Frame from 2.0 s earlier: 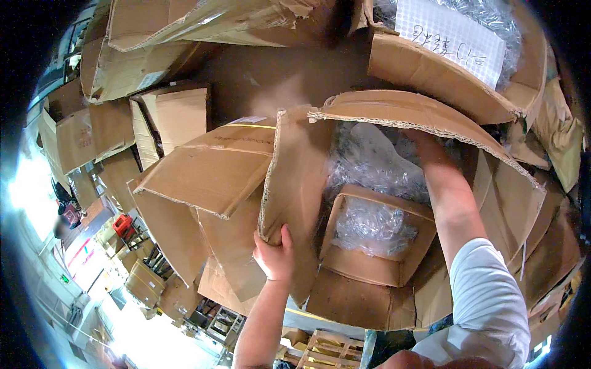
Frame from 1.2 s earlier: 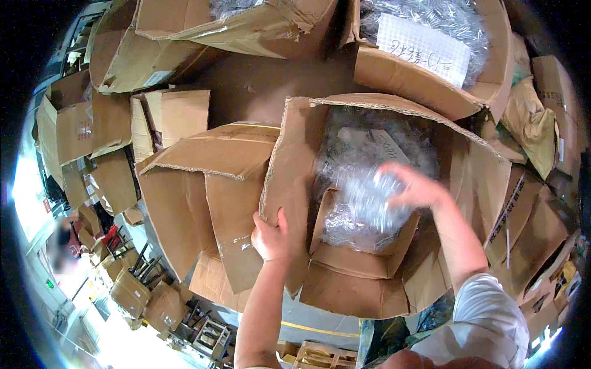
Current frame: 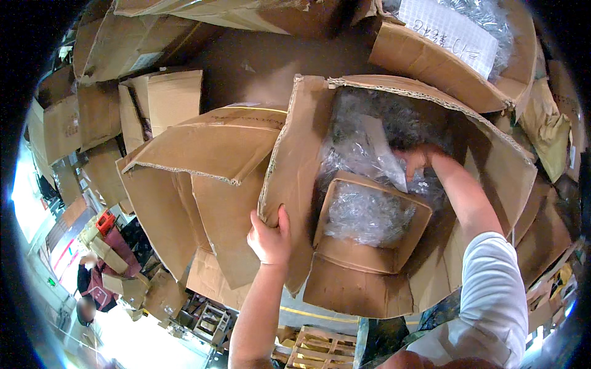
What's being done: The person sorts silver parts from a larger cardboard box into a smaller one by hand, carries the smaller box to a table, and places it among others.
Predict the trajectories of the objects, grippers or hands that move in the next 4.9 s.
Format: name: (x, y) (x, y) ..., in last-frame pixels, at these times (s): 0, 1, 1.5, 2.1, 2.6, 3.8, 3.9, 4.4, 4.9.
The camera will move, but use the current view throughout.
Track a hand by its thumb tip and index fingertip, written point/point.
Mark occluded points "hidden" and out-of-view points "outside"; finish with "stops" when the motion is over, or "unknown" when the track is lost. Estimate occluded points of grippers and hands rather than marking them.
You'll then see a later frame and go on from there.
handwritten paper label: (382, 150) (383, 128) (383, 128) (383, 128) (383, 128) (368, 145) (379, 187) (420, 160) (420, 160)
handful of bagged silver parts: hidden hidden (418, 180) (418, 198) hidden hidden hidden hidden hidden
handful of bagged silver parts: hidden hidden hidden hidden hidden (389, 134) (394, 149) hidden hidden
left hand: (284, 207)/(259, 208) (284, 205)/(257, 204) (285, 206)/(255, 206) (286, 202)/(262, 204) (283, 205)/(261, 209) (285, 203)/(257, 203) (284, 204)/(257, 205) (299, 210)/(276, 211) (306, 214)/(285, 217)
right hand: (409, 180)/(395, 159) (424, 155)/(426, 129) (413, 178)/(417, 168) (429, 207)/(428, 191) (422, 109)/(431, 93) (391, 145)/(401, 117) (403, 165)/(406, 130) (416, 121)/(419, 112) (349, 134)/(362, 103)

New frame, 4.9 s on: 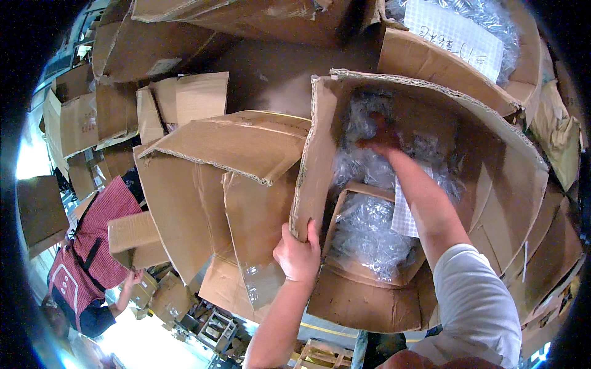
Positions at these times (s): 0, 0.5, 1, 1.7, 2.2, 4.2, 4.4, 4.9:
handful of bagged silver parts: (365, 129) (364, 157) hidden hidden hidden hidden hidden hidden
handful of bagged silver parts: hidden hidden hidden hidden hidden (388, 164) (411, 160) hidden
right hand: (360, 145)/(373, 113) (375, 172)/(375, 149) (392, 121)/(396, 108) (363, 113)/(374, 97) (357, 138)/(366, 108) (404, 173)/(393, 149) (421, 172)/(408, 136) (399, 178)/(403, 165)

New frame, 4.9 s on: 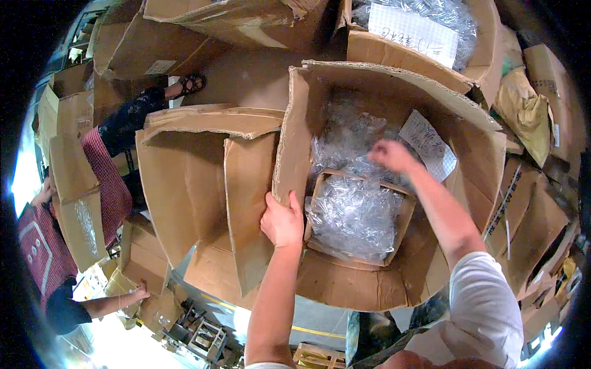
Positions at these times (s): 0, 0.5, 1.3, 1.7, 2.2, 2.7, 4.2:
small brown cardboard box of bagged silver parts: (358, 218) (358, 218) (358, 218) (358, 218) (357, 218) (360, 212) (356, 324)
left hand: (294, 192)/(272, 194) (296, 194)/(270, 194) (291, 190)/(263, 189) (292, 193)/(267, 188) (327, 246)/(331, 244) (332, 239)/(344, 227) (288, 348)/(307, 339)
right hand: (374, 161)/(378, 152) (382, 173)/(384, 155) (397, 178)/(392, 173) (416, 165)/(413, 158) (385, 221)/(386, 207) (367, 170)/(367, 179) (413, 333)/(380, 331)

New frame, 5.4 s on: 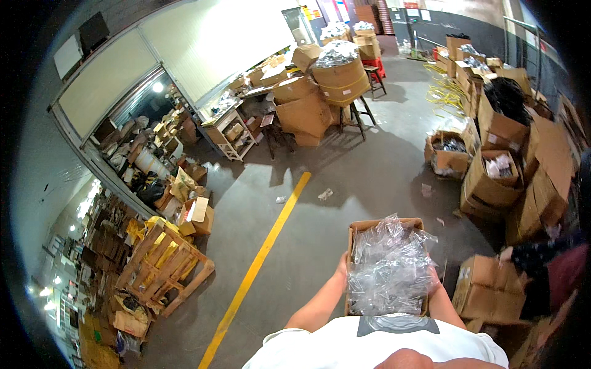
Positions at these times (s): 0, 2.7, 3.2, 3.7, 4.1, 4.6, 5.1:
small brown cardboard box of bagged silver parts: (389, 268) (390, 65) (367, 60) (341, 62) (323, 56) (308, 57) (300, 61)
left hand: (349, 249)/(363, 252) (377, 65)/(381, 66) (353, 63)/(358, 62) (329, 66)/(332, 65) (313, 62)/(315, 60) (297, 62)/(300, 61) (289, 65)/(291, 66)

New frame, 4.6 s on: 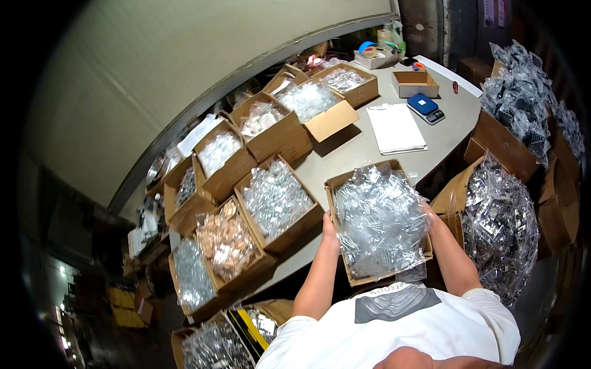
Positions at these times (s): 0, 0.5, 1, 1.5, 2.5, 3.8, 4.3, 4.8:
small brown cardboard box of bagged silver parts: (379, 223) (357, 183) (348, 184) (348, 184) (351, 170) (364, 170) (397, 132) (406, 119)
clipboard with white papers: (396, 128) (396, 128) (397, 131) (394, 138) (379, 120) (264, 120) stops
blue digital scale: (425, 108) (425, 108) (425, 108) (425, 108) (425, 108) (425, 108) (445, 113) (460, 113)
left hand: (330, 209)/(345, 208) (308, 185)/(322, 183) (310, 191)/(316, 195) (310, 194)/(314, 195) (320, 183)/(320, 187) (332, 180)/(328, 178) (367, 141)/(362, 139) (380, 125)/(373, 124)
right hand: (410, 199)/(401, 202) (379, 161)/(372, 165) (377, 152)/(374, 137) (414, 142)/(423, 141) (391, 123)/(390, 125) (416, 119)/(425, 107) (439, 121)/(444, 106) (432, 87)/(435, 86)

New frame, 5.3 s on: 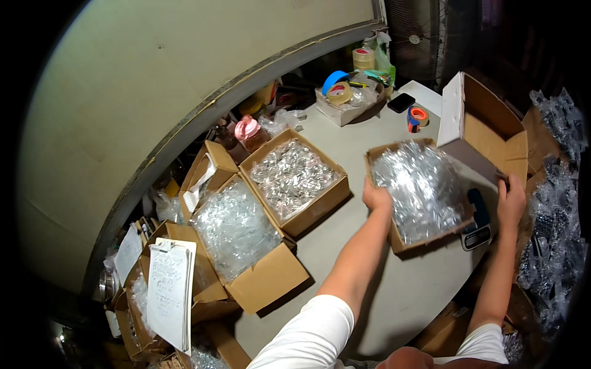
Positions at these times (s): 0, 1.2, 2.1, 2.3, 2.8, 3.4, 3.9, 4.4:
small brown cardboard box of bagged silver parts: (418, 194) (366, 135) (365, 145) stops
empty shallow white cardboard box: (484, 131) (478, 216) (479, 221) (473, 233) (434, 283) (392, 328) (405, 306) (487, 237)
left hand: (377, 187)/(369, 175) (373, 172)/(383, 161) (333, 362)/(331, 350) (333, 362)/(331, 349) outside/(328, 365) outside outside outside
right hand: (505, 181)/(508, 176) (480, 252)/(486, 248) (486, 233)/(490, 219) (453, 240)/(459, 223) (427, 258)/(431, 245) (389, 327)/(387, 321) (419, 307)/(416, 304) (460, 245)/(456, 231)

